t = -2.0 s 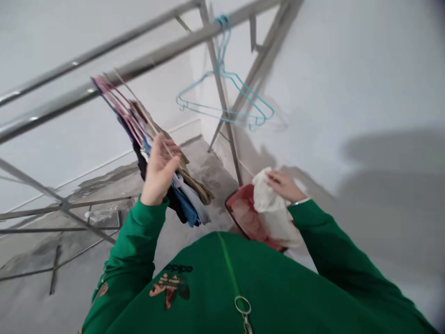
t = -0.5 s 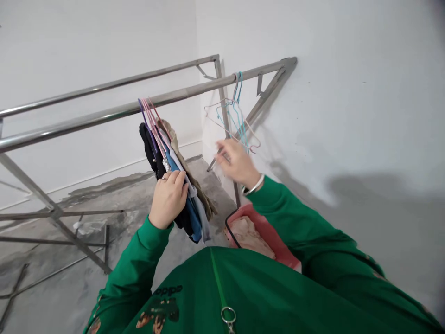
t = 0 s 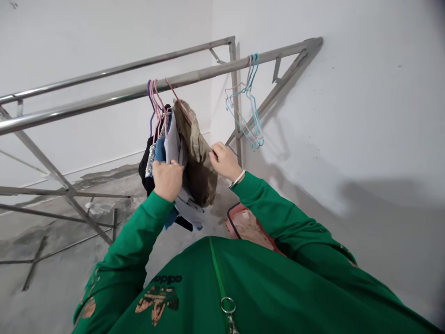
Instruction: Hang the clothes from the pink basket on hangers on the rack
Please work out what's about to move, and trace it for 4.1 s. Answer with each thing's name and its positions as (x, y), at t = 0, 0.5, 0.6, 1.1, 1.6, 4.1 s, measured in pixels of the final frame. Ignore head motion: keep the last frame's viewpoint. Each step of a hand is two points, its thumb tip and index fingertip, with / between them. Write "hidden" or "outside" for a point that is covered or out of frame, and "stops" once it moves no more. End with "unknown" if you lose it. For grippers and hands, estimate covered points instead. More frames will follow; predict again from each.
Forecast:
khaki garment: (196, 156) (211, 169) (211, 163) (208, 155) (217, 158) (252, 230)
light grey garment: (178, 167) (183, 161) (183, 161) (183, 161) (183, 161) (188, 155)
pink hanger: (182, 109) (186, 112) (187, 110) (190, 115) (192, 119) (190, 119)
left hand: (184, 169)/(178, 170) (213, 148)/(210, 152) (223, 158)/(219, 162) (223, 163)/(223, 161) (225, 171)/(222, 159) (199, 172)/(196, 151)
right hand: (211, 154)/(208, 156) (218, 156)/(214, 151) (218, 160)/(213, 147) (205, 171)/(207, 174) unknown

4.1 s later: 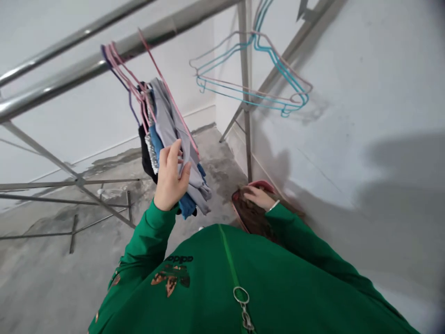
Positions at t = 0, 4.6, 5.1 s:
khaki garment: (253, 215) (289, 217) (289, 217)
light grey garment: (178, 141) (255, 217) (241, 227)
blue garment: (174, 176) (174, 176) (180, 155)
black garment with white patterned collar: (152, 153) (167, 166) (146, 137)
pink hanger: (147, 97) (166, 122) (166, 122)
left hand: (189, 162)/(183, 139) (160, 160)/(161, 149) (170, 135)/(167, 132)
right hand: (243, 193)/(245, 189) (232, 191)/(231, 189) (178, 144)/(192, 109)

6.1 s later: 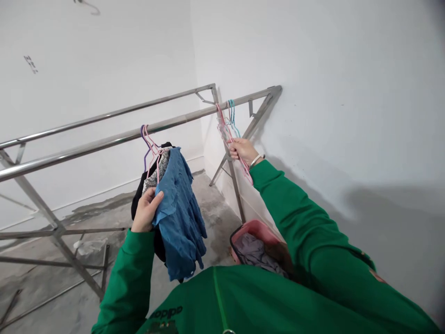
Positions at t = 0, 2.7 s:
pink hanger: (159, 158) (170, 166)
left hand: (165, 193)/(163, 192) (179, 248)/(180, 248)

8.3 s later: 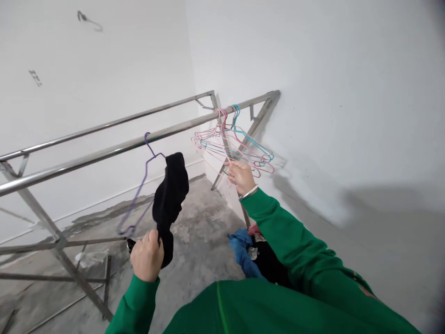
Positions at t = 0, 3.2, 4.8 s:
black garment with stitched flowers: (169, 202) (275, 255) hidden
left hand: (156, 237)/(157, 243) (216, 293)/(219, 295) (256, 267)/(256, 260)
right hand: (225, 164)/(226, 166) (293, 290)/(295, 289) unknown

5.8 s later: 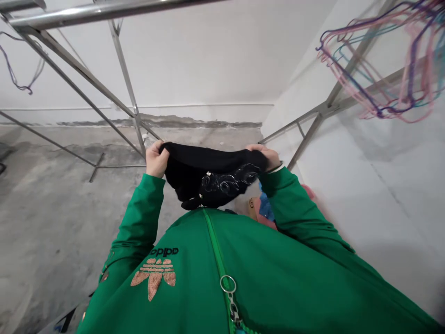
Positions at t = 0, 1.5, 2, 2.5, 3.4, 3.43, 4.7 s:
black garment with stitched flowers: (212, 174) (201, 185) (199, 182) (197, 179) (180, 179) (181, 180) (213, 174)
purple hanger: (372, 65) (372, 65) (387, 39) (377, 43) (214, 185) (204, 185) (218, 169)
left hand: (170, 146)/(166, 152) (186, 180)/(173, 187) unknown

